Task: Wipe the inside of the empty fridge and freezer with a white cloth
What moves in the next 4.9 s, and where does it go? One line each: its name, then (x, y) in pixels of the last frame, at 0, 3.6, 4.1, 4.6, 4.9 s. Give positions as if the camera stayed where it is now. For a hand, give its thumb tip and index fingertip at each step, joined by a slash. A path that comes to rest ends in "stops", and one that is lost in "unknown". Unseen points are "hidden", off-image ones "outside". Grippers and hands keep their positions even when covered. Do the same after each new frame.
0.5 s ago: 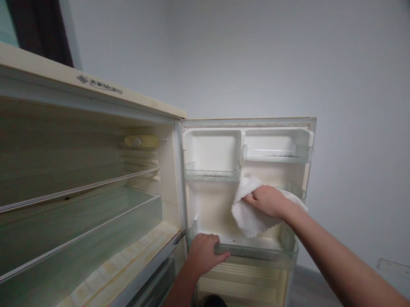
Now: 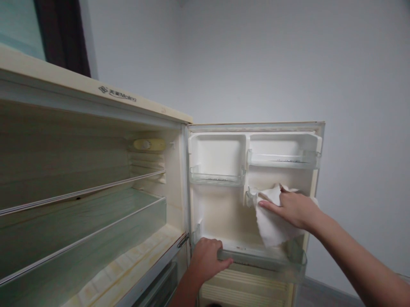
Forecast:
white cloth: (274, 218) (199, 232) (201, 198) (221, 205) (214, 208)
left hand: (231, 261)/(221, 254) (203, 268)/(197, 241) (206, 277)/(200, 244) (205, 279)/(200, 244) (209, 282)/(203, 244)
right hand: (261, 201)/(278, 206) (199, 236)/(188, 229) (197, 199)/(199, 193) (221, 206)/(217, 196) (216, 208)/(213, 198)

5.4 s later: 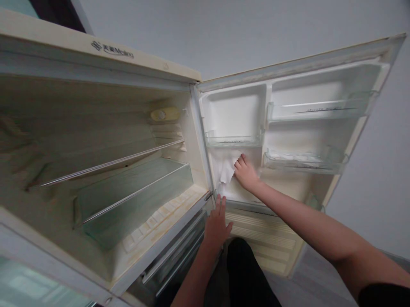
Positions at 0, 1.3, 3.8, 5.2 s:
white cloth: (227, 170) (220, 211) (227, 196) (241, 210)
left hand: (229, 222)/(224, 197) (210, 289)/(213, 270) (225, 215)/(218, 194) (221, 215)/(210, 194)
right hand: (236, 170)/(234, 165) (218, 210)/(218, 207) (219, 191)/(216, 195) (239, 210)/(244, 211)

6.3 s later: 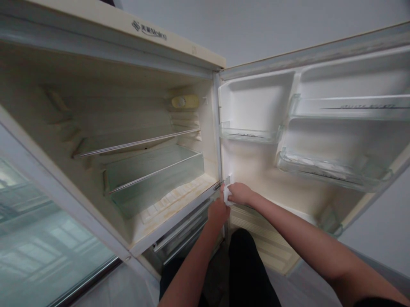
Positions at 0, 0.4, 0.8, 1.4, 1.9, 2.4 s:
white cloth: (227, 195) (240, 198) (300, 218) (270, 207) (255, 196) (245, 209)
left hand: (225, 206)/(221, 186) (225, 207)/(221, 185) (226, 207)/(222, 186) (233, 207)/(224, 186) (235, 206)/(228, 185) (234, 199)/(230, 188)
right hand: (229, 197)/(230, 195) (244, 200)/(245, 199) (302, 222)/(299, 220) (268, 220)/(270, 219) (259, 205)/(253, 199) (257, 205)/(249, 202)

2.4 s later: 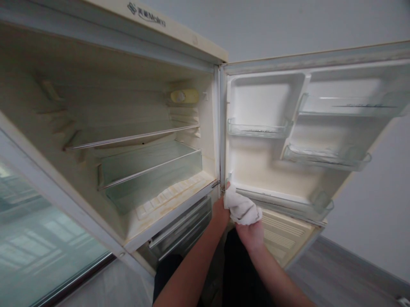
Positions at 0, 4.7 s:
white cloth: (242, 208) (258, 243)
fridge door with clear shelves: (292, 142) (212, 152)
left hand: (232, 198)/(228, 186) outside/(160, 276)
right hand: (254, 204)/(246, 201) (257, 253)/(245, 227)

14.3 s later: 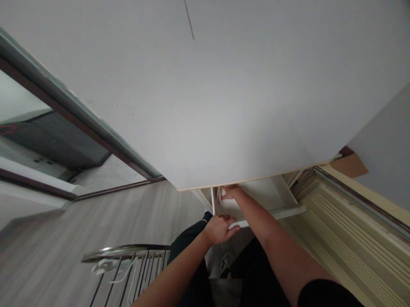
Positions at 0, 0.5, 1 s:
right hand: (220, 200)/(221, 187) (259, 208)/(260, 184) (223, 207)/(218, 193)

